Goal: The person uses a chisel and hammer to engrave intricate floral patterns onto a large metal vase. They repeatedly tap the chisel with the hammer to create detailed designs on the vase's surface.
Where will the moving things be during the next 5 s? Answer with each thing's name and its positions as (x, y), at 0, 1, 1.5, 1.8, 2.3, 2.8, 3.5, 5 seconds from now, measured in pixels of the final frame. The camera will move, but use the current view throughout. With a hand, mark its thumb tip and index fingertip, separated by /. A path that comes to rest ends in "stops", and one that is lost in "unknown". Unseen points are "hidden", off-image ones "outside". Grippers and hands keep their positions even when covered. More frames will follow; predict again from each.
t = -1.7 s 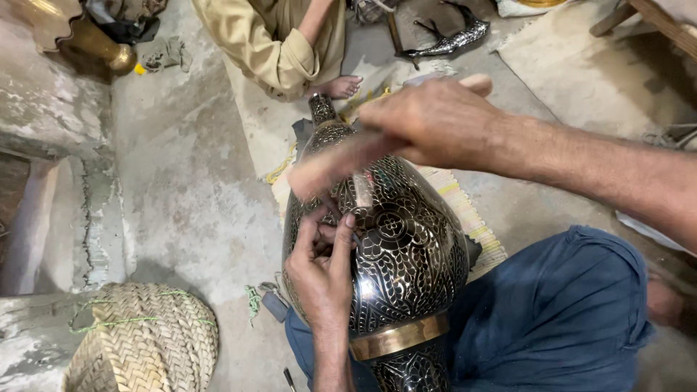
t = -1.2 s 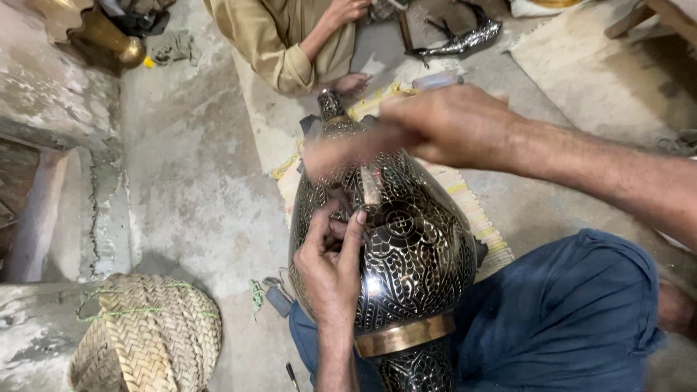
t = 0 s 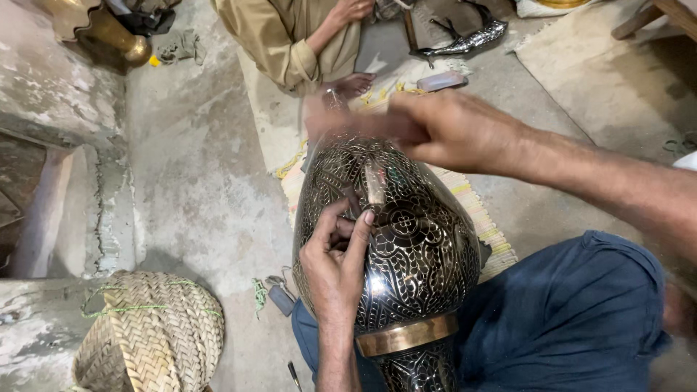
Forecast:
wooden stick mallet: (387, 126) (437, 76) (426, 90) (417, 113) (443, 75) (424, 145) (426, 151) (425, 157)
small metal chisel: (354, 204) (366, 190) (369, 194) (367, 192) (368, 190) (370, 192) (373, 195) (379, 197)
left hand: (368, 219)/(353, 204) (376, 204)/(368, 185) (378, 210)/(369, 188) (378, 210)/(372, 191) (378, 208)/(373, 189) (378, 211)/(370, 189) (381, 210)/(372, 187) (384, 213)/(376, 190)
right hand: (407, 159)/(403, 132) (414, 127)/(421, 109) (425, 120)/(437, 98) (431, 126)/(433, 104) (418, 113)/(428, 106) (432, 151)/(422, 129) (434, 158)/(431, 139) (443, 165)/(438, 143)

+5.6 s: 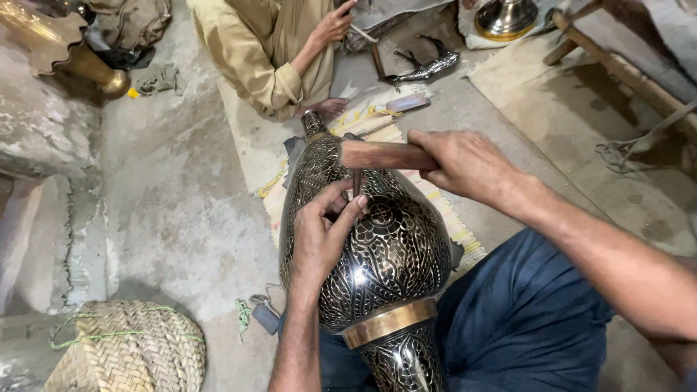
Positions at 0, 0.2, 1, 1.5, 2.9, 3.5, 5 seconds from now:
wooden stick mallet: (412, 157) (423, 166) (476, 208) (468, 201) (368, 163) (391, 172) (383, 179)
small metal chisel: (356, 186) (319, 205) hidden hidden (347, 250) (347, 248) (353, 245)
large black engraved metal vase: (366, 242) (366, 242) (376, 241) (380, 237) (364, 244) stops
left hand: (364, 201)/(355, 182) (326, 211)/(317, 191) (301, 263)/(307, 255) (306, 256)/(321, 250) (364, 255)/(347, 243) stops
right hand: (422, 169)/(421, 146) (428, 172)/(424, 153) (464, 209)/(452, 205) (463, 201)/(449, 207) (394, 171)/(371, 143) (403, 180)/(386, 152) (421, 185)/(398, 162)

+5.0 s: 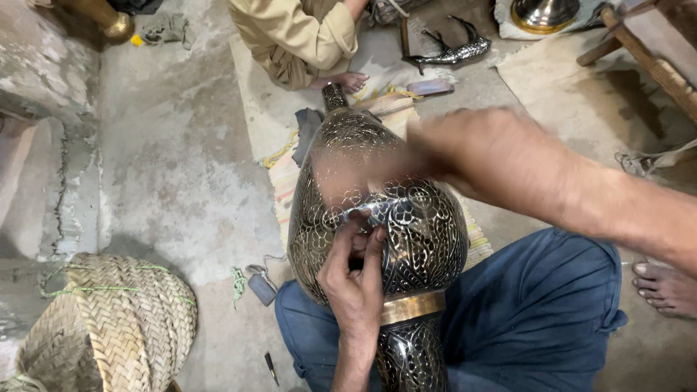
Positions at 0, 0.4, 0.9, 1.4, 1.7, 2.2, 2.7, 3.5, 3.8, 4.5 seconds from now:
wooden stick mallet: (405, 161) (419, 158) (445, 179) (449, 103) (426, 149) (422, 182) (448, 190) (431, 143) (441, 190) (451, 178)
small metal chisel: (365, 223) (367, 225) (368, 235) (368, 234) (369, 234) (369, 232) (367, 236) (364, 242) (363, 259) (368, 247)
left hand: (377, 237)/(362, 222) (379, 239)/(365, 220) (382, 243)/(372, 231) (381, 247)/(371, 228) (381, 250)/(371, 229) (381, 249)/(373, 229) (382, 254)/(377, 242) (379, 255)/(370, 238) (374, 258)/(368, 239) (378, 263)/(372, 247)
right hand: (441, 171)/(423, 146) (432, 179)/(429, 155) (443, 185)/(425, 152) (435, 168)/(441, 163) (437, 179)/(430, 155) (448, 193)/(433, 158) (443, 206)/(425, 170) (433, 189)/(427, 169) (442, 200)/(426, 170) (440, 198)/(432, 163)

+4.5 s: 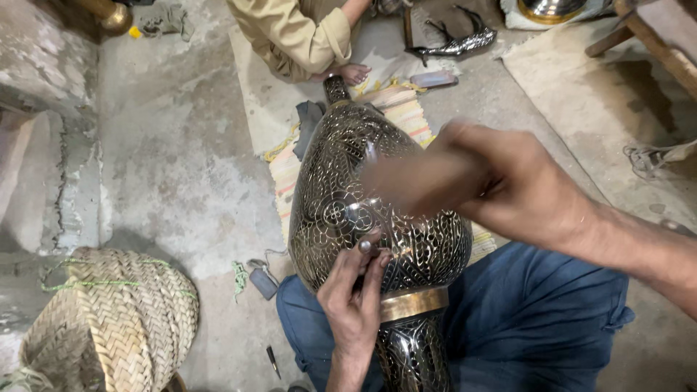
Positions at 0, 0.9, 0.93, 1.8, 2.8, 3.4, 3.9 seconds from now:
wooden stick mallet: (452, 176) (447, 205) (448, 203) (431, 211) (438, 219) (433, 227) (431, 224)
small metal chisel: (368, 246) hidden hidden (369, 268) hidden hidden hidden
left hand: (378, 263)/(372, 246) (376, 267)/(376, 257) (375, 268)/(375, 259) (376, 277)/(377, 266) (369, 284)/(366, 273) (371, 294)/(367, 283) (367, 294)/(368, 282)
right hand: (441, 197)/(432, 161) (450, 207)/(426, 181) (449, 208)/(426, 179) (451, 213)/(429, 190) (446, 216)/(423, 192) (438, 215)/(420, 196) (441, 222)/(419, 203)

